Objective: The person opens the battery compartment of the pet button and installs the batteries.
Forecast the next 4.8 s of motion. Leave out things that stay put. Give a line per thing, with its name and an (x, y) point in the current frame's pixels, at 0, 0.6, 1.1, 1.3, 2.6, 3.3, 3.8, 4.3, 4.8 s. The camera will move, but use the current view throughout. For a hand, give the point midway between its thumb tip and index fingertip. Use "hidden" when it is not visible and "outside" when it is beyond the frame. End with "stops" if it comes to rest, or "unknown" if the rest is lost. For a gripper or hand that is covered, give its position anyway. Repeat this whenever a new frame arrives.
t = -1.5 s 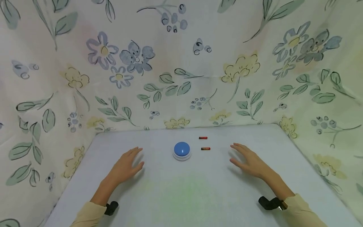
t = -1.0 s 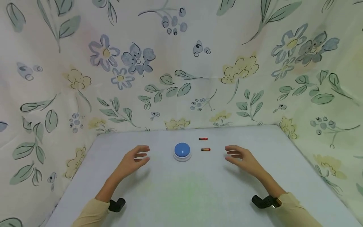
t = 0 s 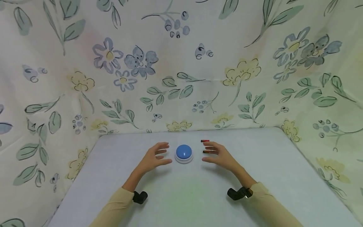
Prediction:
left hand: (169, 152) (175, 151) (179, 151) (180, 152) (184, 153) (184, 152) (186, 154) (183, 151) (182, 149)
right hand: (203, 152) (191, 151) (186, 152) (185, 153) (187, 154) stops

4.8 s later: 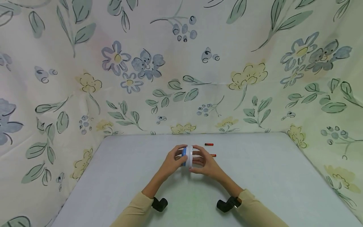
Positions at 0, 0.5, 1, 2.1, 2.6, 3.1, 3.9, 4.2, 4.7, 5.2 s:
left hand: (187, 152) (192, 157) (191, 158) (185, 163) (185, 163) (186, 163) (189, 162) stops

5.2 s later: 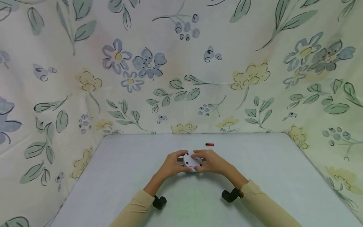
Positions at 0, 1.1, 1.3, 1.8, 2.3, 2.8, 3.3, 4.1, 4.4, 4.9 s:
white battery cover: (193, 163) (195, 160) (195, 161) (200, 159) (208, 159) (216, 162) (220, 167) (220, 172) stops
right hand: (191, 164) (198, 162) (199, 161) (204, 160) (211, 161) (221, 165) (224, 169) (226, 160) (225, 153) (219, 147)

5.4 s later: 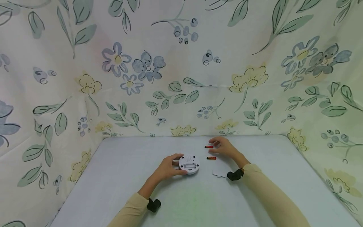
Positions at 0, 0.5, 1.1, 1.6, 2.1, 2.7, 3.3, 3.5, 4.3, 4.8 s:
red and black battery: (209, 147) (210, 148) (214, 149) (215, 148) (214, 149) (209, 150) (204, 155) (203, 156) (196, 159) (195, 163)
right hand: (209, 148) (210, 150) (214, 150) (216, 149) (215, 151) (210, 152) (205, 157) (204, 158) (197, 161) (196, 162)

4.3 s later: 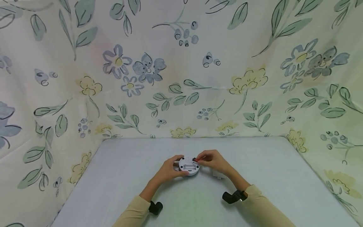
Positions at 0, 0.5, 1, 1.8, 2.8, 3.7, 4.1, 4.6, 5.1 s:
red and black battery: (196, 160) (195, 164) (193, 166) stops
right hand: (197, 162) (196, 164) (195, 165) (191, 166) (194, 162) (194, 162) (200, 161) (207, 158) (211, 158)

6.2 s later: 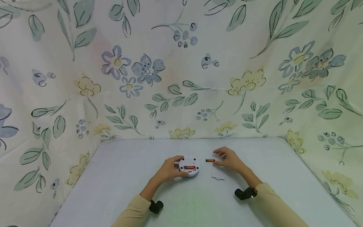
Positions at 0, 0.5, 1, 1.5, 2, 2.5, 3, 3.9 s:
red and black battery: (210, 160) (210, 160) (210, 159) (209, 159) (206, 159) (205, 159) stops
right hand: (214, 159) (213, 162) (212, 162) (210, 162) (209, 162) (208, 160) (207, 157) (204, 157)

